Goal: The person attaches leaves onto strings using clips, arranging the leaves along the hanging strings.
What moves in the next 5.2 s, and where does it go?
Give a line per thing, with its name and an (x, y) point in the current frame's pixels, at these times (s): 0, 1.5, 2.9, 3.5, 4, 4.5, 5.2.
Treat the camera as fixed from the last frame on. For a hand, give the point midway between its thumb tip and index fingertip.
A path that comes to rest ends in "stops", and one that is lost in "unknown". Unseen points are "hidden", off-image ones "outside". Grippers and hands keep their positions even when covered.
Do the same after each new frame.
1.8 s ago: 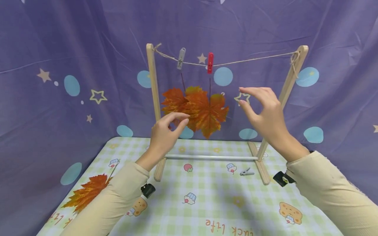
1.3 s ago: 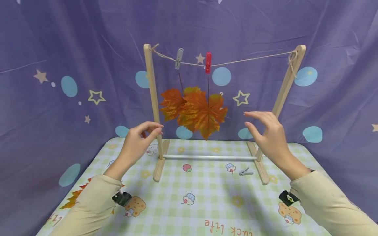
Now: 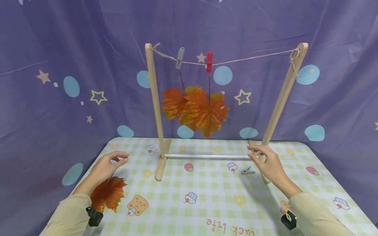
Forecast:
orange maple leaf: (106, 193) (106, 193) (106, 195) (111, 191) (117, 188) (123, 187) (138, 189)
left hand: (124, 157) (109, 172) (108, 173) (115, 166) (125, 159) (135, 156) (151, 155)
right hand: (244, 151) (242, 168) (243, 171) stops

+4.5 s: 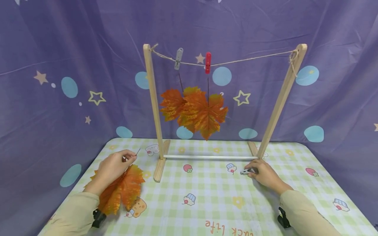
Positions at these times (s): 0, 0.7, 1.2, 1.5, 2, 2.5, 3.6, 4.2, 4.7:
orange maple leaf: (121, 189) (137, 191) (152, 190) (163, 189) (178, 188) (193, 182) (220, 164) (229, 146) (234, 133)
left hand: (133, 157) (149, 156) (163, 157) (172, 156) (188, 155) (201, 150) (223, 133) (231, 116) (236, 103)

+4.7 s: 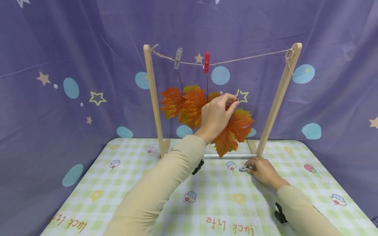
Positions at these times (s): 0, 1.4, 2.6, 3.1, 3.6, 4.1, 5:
orange maple leaf: (233, 130) (239, 117) (238, 116) (238, 114) stops
white clothespin: (246, 169) (254, 156) (259, 108) (258, 91) (255, 80) (250, 68) (250, 56)
left hand: (234, 101) (237, 88) (236, 85) (236, 84) (236, 83) (234, 83) (233, 85)
right hand: (242, 168) (251, 156) (258, 109) (257, 92) (254, 80) (250, 67) (251, 52)

